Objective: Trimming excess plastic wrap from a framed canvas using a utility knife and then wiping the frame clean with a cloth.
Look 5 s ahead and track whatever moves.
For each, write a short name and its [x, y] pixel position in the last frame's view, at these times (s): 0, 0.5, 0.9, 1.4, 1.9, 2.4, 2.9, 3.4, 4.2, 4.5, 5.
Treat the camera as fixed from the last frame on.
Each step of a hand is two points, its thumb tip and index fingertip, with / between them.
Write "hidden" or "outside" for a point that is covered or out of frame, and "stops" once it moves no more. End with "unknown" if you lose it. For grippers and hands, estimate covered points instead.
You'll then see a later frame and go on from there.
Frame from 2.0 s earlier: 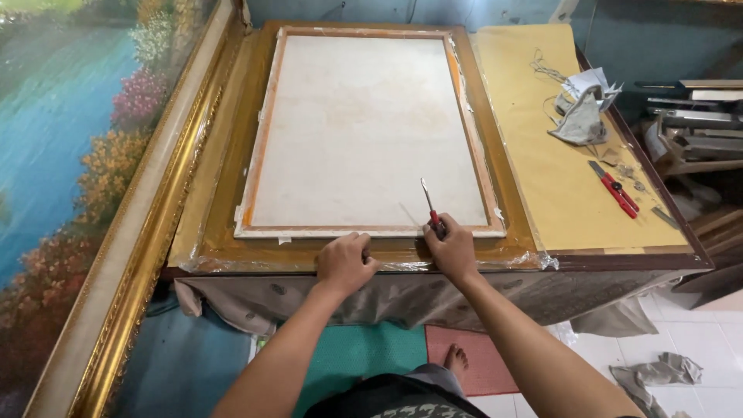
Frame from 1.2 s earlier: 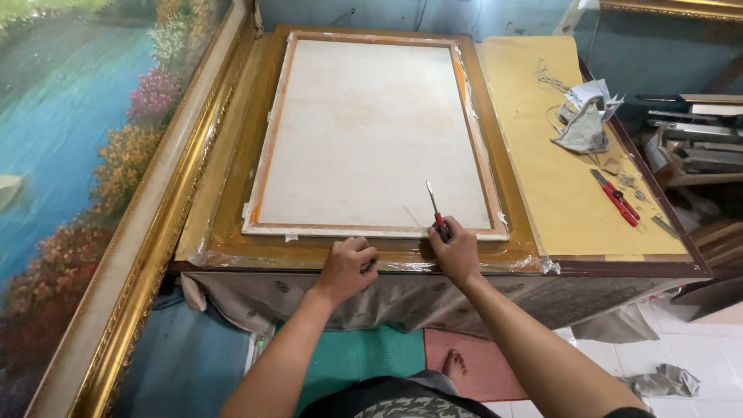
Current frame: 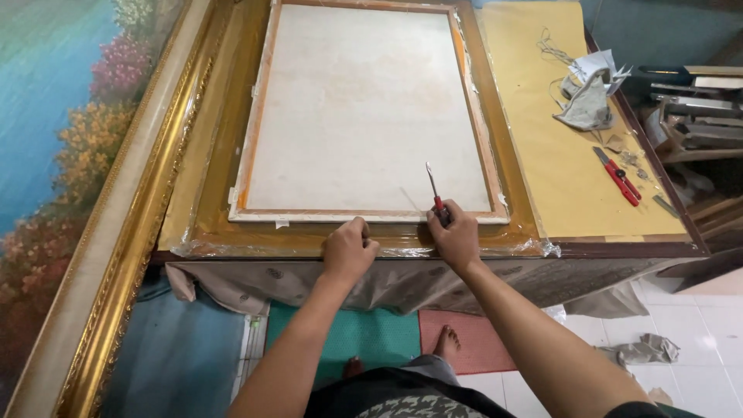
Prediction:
red-handled flat screwdriver: [438, 199] [436, 198] [435, 198] [435, 198] [440, 210] [534, 217] [639, 179] [671, 170] [460, 189] [382, 239] [372, 248]
left hand: [366, 243]/[363, 243] [366, 250]/[366, 248] [362, 241]/[363, 244] [357, 238]/[357, 236] [389, 246]/[392, 245] [505, 230]/[508, 230] [580, 198]/[576, 197] [567, 182]/[562, 184] [399, 195]/[410, 208] [304, 228]/[286, 213] [325, 242]/[262, 209]
right hand: [425, 215]/[429, 215] [425, 214]/[428, 213] [426, 214]/[429, 214] [425, 215]/[428, 214] [425, 227]/[424, 229] [515, 228]/[512, 224] [617, 193]/[620, 193] [653, 184]/[655, 186] [471, 204]/[460, 190] [399, 248]/[381, 234] [385, 256]/[371, 244]

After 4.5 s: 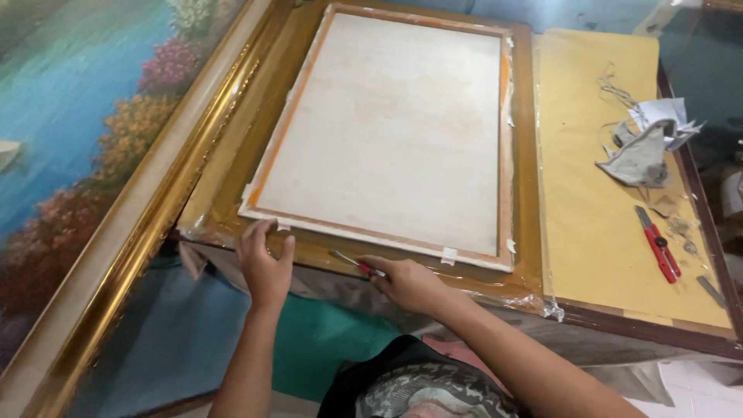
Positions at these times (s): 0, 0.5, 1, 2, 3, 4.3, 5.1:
red-handled flat screwdriver: [361, 266] [350, 272] [347, 269] [350, 268] [348, 268] [352, 268] [415, 235]
left hand: [291, 239]/[277, 221] [309, 256]/[260, 213] [309, 256]/[259, 213] [309, 256]/[257, 213] [310, 257]/[259, 213] [311, 257]/[261, 214] [318, 261]/[320, 253]
right hand: [374, 279]/[363, 259] [359, 284]/[352, 268] [360, 279]/[351, 270] [359, 273]/[351, 265] [364, 279]/[349, 262] [345, 270]/[351, 271] [401, 253]/[406, 246]

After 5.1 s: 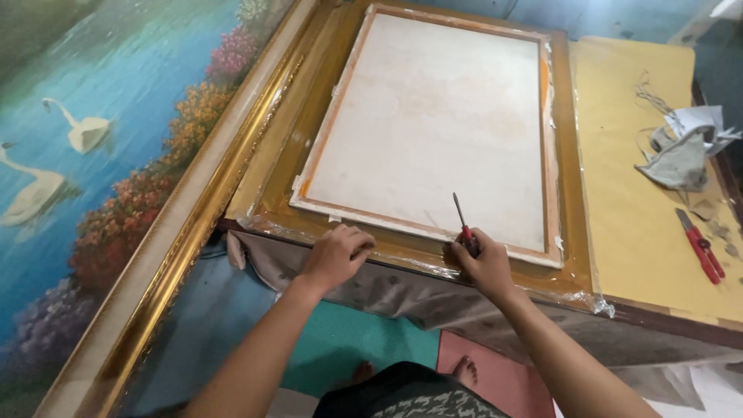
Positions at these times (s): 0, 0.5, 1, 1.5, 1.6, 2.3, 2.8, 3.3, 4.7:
red-handled flat screwdriver: [466, 229] [470, 229] [471, 230] [454, 248] [453, 261] [697, 318] outside outside [437, 286]
left hand: [369, 252]/[371, 245] [376, 259]/[376, 251] [368, 236]/[369, 236] [413, 282]/[415, 284] [428, 279]/[432, 281] [624, 330]/[638, 310] [651, 283]/[646, 268] [633, 260]/[622, 246] [385, 296]/[384, 290]
right hand: [452, 246]/[456, 240] [456, 247]/[458, 241] [457, 247]/[459, 240] [442, 264]/[442, 260] [440, 274]/[439, 269] [659, 318]/[663, 317] outside outside [440, 307]/[439, 295]

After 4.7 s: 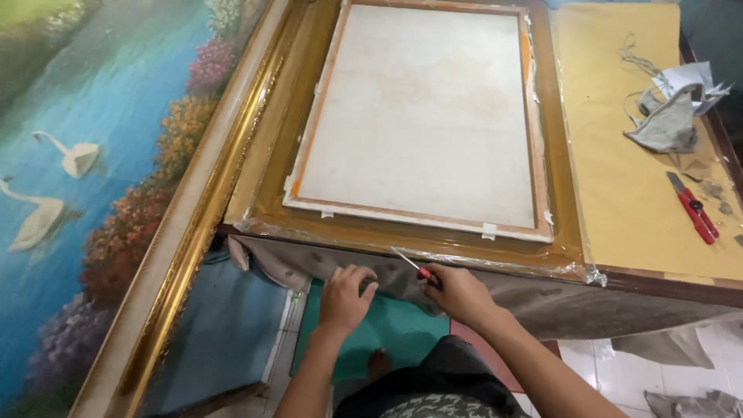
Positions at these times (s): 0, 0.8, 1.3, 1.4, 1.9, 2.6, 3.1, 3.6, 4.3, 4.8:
red-handled flat screwdriver: [421, 271] [363, 251] [357, 248] [354, 246] [364, 241] [361, 241] [361, 247] [360, 246] [349, 231] [336, 225]
left hand: [374, 285]/[373, 279] [311, 244]/[289, 224] [314, 230]/[266, 197] stops
right hand: [425, 291]/[425, 279] [371, 264]/[359, 249] [367, 258]/[354, 245] [366, 258]/[353, 245] [362, 248]/[360, 242] [357, 247]/[369, 248] [362, 249]/[373, 260] [355, 245]/[369, 258] [336, 222]/[364, 236] [326, 241]/[340, 232]

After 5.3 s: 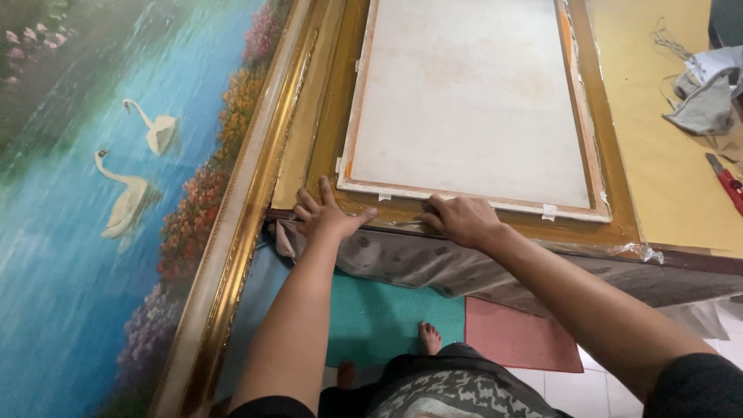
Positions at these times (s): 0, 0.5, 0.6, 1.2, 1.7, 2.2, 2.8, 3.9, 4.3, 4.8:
red-handled flat screwdriver: [424, 218] [423, 216] [422, 217] [410, 234] [412, 215] [530, 264] [742, 248] outside [673, 201] [511, 216]
left hand: [377, 210]/[322, 180] [377, 212]/[322, 182] [377, 212]/[322, 182] [377, 212]/[323, 180] [377, 211]/[323, 180] [376, 213]/[323, 180] [583, 236]/[584, 197] [558, 203]/[543, 191] [550, 226]/[545, 219] [400, 232]/[405, 223]
right hand: [423, 215]/[433, 211] [415, 215]/[430, 210] [411, 212]/[429, 211] [396, 244]/[407, 226] [401, 221]/[407, 218] [505, 258]/[507, 257] [714, 235]/[708, 236] outside [661, 196]/[655, 198] [500, 222]/[498, 215]

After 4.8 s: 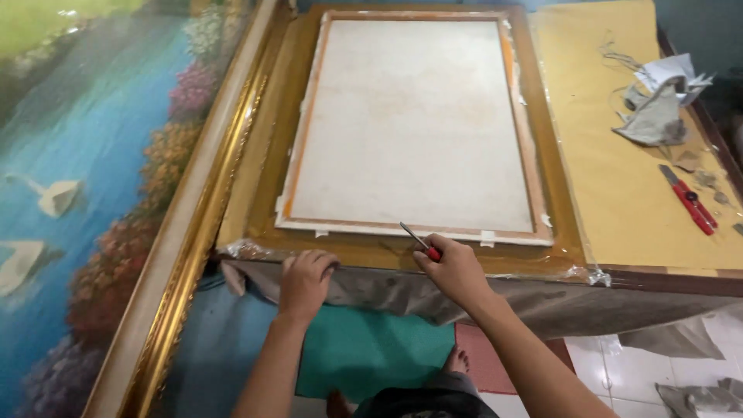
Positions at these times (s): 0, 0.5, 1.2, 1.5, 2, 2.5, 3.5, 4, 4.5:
red-handled flat screwdriver: [430, 251] [336, 263] [317, 260] [314, 260] [316, 258] [327, 256] [291, 228] [361, 226] [538, 220]
left hand: [333, 269]/[337, 260] [278, 256]/[241, 237] [277, 246]/[247, 237] [276, 246]/[247, 238] [278, 244]/[247, 239] [278, 242]/[250, 239] [275, 245]/[248, 241] [278, 243]/[250, 240] [356, 239]/[340, 221]
right hand: [416, 258]/[418, 249] [338, 281]/[334, 260] [321, 269]/[317, 261] [329, 273]/[317, 257] [316, 266]/[320, 258] [317, 252]/[327, 261] [301, 245]/[297, 233] [355, 247]/[355, 238] [517, 227]/[520, 225]

